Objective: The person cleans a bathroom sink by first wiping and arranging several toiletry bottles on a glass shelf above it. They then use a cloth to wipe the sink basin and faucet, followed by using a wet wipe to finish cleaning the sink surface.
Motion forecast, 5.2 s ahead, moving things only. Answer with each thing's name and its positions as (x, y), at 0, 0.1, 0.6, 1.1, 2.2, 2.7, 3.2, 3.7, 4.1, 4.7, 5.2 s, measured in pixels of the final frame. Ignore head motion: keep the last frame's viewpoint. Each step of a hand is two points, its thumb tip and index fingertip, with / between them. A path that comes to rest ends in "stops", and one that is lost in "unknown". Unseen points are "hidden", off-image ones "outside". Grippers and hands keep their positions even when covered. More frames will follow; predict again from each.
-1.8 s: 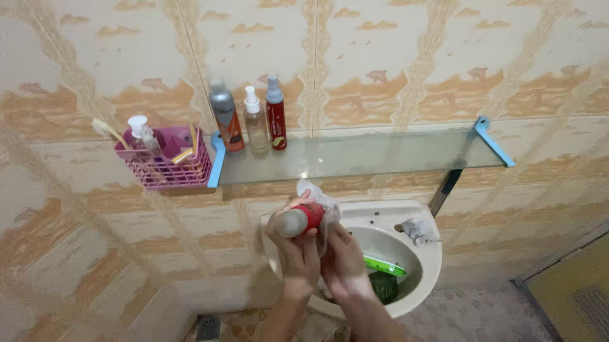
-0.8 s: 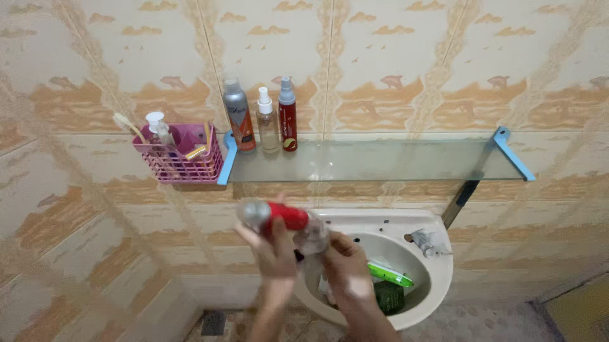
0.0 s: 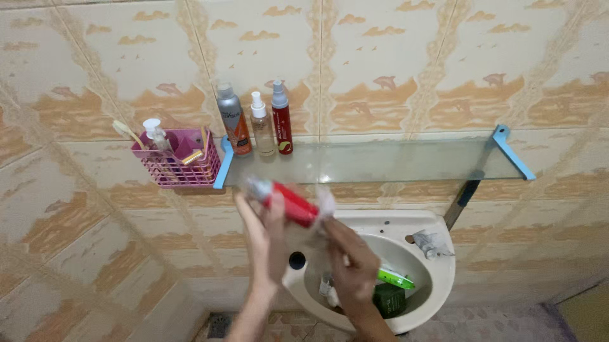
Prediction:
small red spray can with silver top: (288, 202) (291, 171) (324, 126) (317, 131) (310, 124) (309, 127) (304, 125) stops
white wet wipe: (324, 207) (324, 234) (336, 257) (336, 263) (344, 260) (388, 249) (326, 289) (333, 270) (326, 223) (287, 217) (238, 232)
white and green Caladine powder bottle: (329, 293) (329, 293) (329, 293) (329, 293) (329, 293) (329, 293) (339, 285) (349, 277) (327, 247) (269, 248) (253, 264)
left hand: (273, 200)/(260, 187) (288, 163)/(265, 142) (329, 121)/(312, 96) (313, 123)/(304, 99) (305, 93)/(313, 82) (305, 112)/(315, 79) (348, 201)/(350, 180) (292, 259)/(294, 245) (340, 271)/(317, 231) (285, 257)/(265, 225) (273, 274)/(264, 263)
right hand: (332, 242)/(329, 219) (336, 249)/(335, 228) (350, 265)/(342, 248) (349, 266)/(343, 253) (359, 266)/(350, 255) (396, 251)/(387, 240) (330, 303)/(321, 292) (345, 281)/(341, 276) (341, 249)/(332, 224) (288, 251)/(285, 227) (255, 256)/(249, 242)

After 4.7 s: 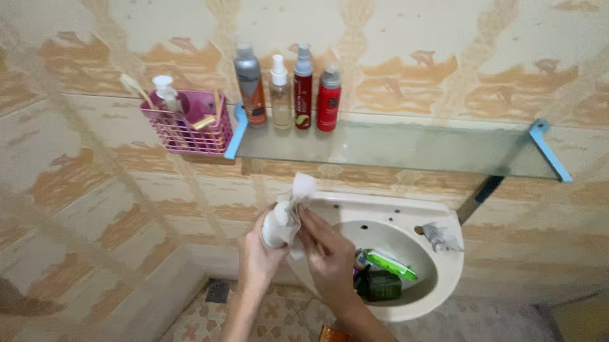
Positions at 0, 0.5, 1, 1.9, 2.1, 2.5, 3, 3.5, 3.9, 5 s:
white wet wipe: (302, 198) (250, 209) (235, 238) (267, 233) (251, 212) (252, 227) (272, 211) (271, 189) (268, 204) (273, 215)
white and green Caladine powder bottle: (279, 228) (260, 243) (244, 222) (250, 227) (248, 232) (256, 242) (268, 257) (267, 239) (226, 217) (238, 231)
left hand: (294, 238)/(276, 203) (281, 254)/(272, 242) (255, 243)/(255, 234) (270, 248)/(268, 236) (257, 234)/(254, 225) (261, 259)/(257, 239) (284, 275)/(282, 237) (245, 229)/(269, 222) (217, 219)/(222, 204) (208, 227)/(234, 205)
right hand: (299, 233)/(299, 209) (266, 235)/(261, 221) (261, 252)/(248, 239) (276, 261)/(267, 239) (265, 257)/(257, 221) (263, 267)/(252, 234) (279, 246)/(275, 230) (290, 225)/(286, 204) (278, 249)/(272, 223) (276, 247)/(272, 232)

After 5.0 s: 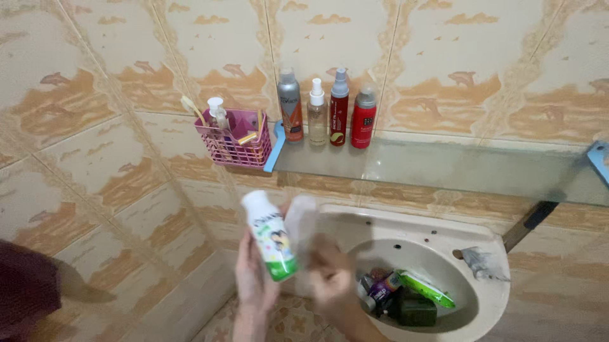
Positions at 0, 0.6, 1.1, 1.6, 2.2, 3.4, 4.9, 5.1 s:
white wet wipe: (302, 223) (309, 244) (341, 266) (354, 236) (377, 224) (382, 273) (362, 292) (353, 288)
white and green Caladine powder bottle: (269, 237) (276, 235) (307, 241) (313, 231) (333, 258) (407, 119) (402, 115) (402, 115)
left hand: (242, 231)/(267, 212) (264, 229)/(284, 209) (309, 240)/(292, 209) (320, 248)/(299, 213) (329, 244)/(344, 244) (422, 117)/(398, 95) (403, 249)/(401, 237) (364, 259)/(365, 250)
right hand: (304, 255)/(301, 240) (311, 266)/(310, 261) (352, 258)/(336, 250) (359, 260)/(359, 242) (392, 227)/(384, 226) (398, 273)/(391, 265) (366, 296)/(356, 290) (367, 302)/(358, 295)

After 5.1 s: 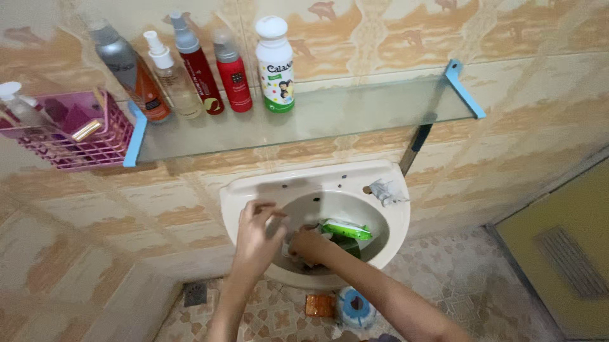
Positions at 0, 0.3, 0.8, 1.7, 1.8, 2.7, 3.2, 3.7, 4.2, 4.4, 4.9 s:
white wet wipe: (290, 251) (296, 246) (314, 204) (259, 196) (258, 182) (246, 248) (226, 211) (244, 233) (205, 226) (239, 253) (273, 249)
purple Closeup toothpaste tube: hidden hidden (302, 214) (209, 255) (199, 253) (155, 231) (187, 233) (160, 245) (177, 247) (128, 242) outside
left hand: (283, 224)/(282, 215) (253, 240)/(253, 231) (295, 239)/(279, 201) (226, 238)/(242, 231) (194, 229)/(223, 216) (132, 225)/(162, 189) (164, 244)/(193, 199) (146, 234)/(178, 198) (178, 241)/(210, 214) (100, 230)/(136, 194) outside
right hand: (306, 259)/(297, 255) (306, 242)/(293, 240) (312, 218)/(315, 185) (279, 188)/(276, 184) (279, 179)/(273, 178) (273, 246)/(267, 233) (233, 237)/(229, 228) (249, 259)/(240, 248) (222, 273)/(207, 247) (245, 257)/(242, 254) (276, 260)/(274, 258)

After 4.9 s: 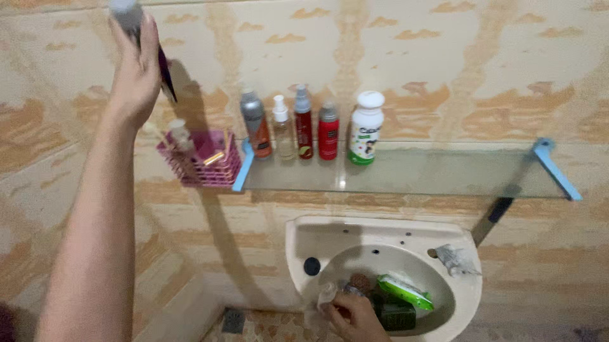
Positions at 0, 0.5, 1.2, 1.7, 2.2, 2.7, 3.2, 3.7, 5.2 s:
white wet wipe: (326, 296) (324, 302) (321, 309) (347, 239) (386, 261) (402, 274) (411, 279) (401, 272) (281, 247)
purple Closeup toothpaste tube: (152, 49) (181, 111) (190, 131) (183, 136) (191, 140) stops
dark green pump bottle: (396, 315) (396, 315) (396, 315) (396, 315) (396, 315) (396, 315) (400, 318) (399, 294) (243, 294)
left hand: (143, 36)/(145, 37) (196, 99)/(167, 89) (199, 126)/(180, 111) (193, 126)/(176, 128) (306, 203)/(302, 190) (358, 307)/(356, 299) (362, 311)/(363, 308) (363, 292)/(353, 286) (273, 257)/(270, 246)
right hand: (328, 308)/(326, 306) (323, 311)/(323, 313) (321, 300)/(318, 296) (352, 248)/(348, 249) (395, 264)/(398, 262) (398, 294)/(400, 275) (413, 291)/(416, 277) (414, 260)/(404, 261) (289, 256)/(286, 247)

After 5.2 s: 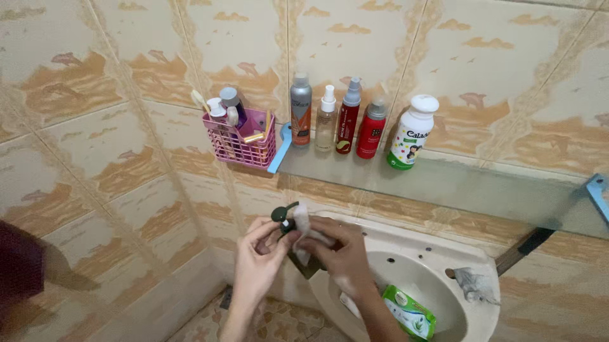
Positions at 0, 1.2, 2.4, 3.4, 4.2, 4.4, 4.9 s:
white wet wipe: (304, 228) (280, 232) (313, 234) (296, 283) (321, 219) (317, 236) (294, 248)
dark green pump bottle: (302, 251) (270, 234) (310, 238) (311, 219) (311, 235) (304, 240) (282, 245)
left hand: (295, 237)/(293, 226) (267, 226)/(265, 219) (298, 244)/(300, 220) (285, 217)/(276, 196) (275, 222)/(275, 206) (266, 220)/(279, 205) (241, 214)/(266, 202)
right hand: (311, 239)/(308, 230) (287, 276)/(283, 243) (313, 246)/(316, 223) (322, 286)/(317, 279) (342, 235)/(327, 229) (318, 244)/(314, 241) (304, 276)/(295, 257)

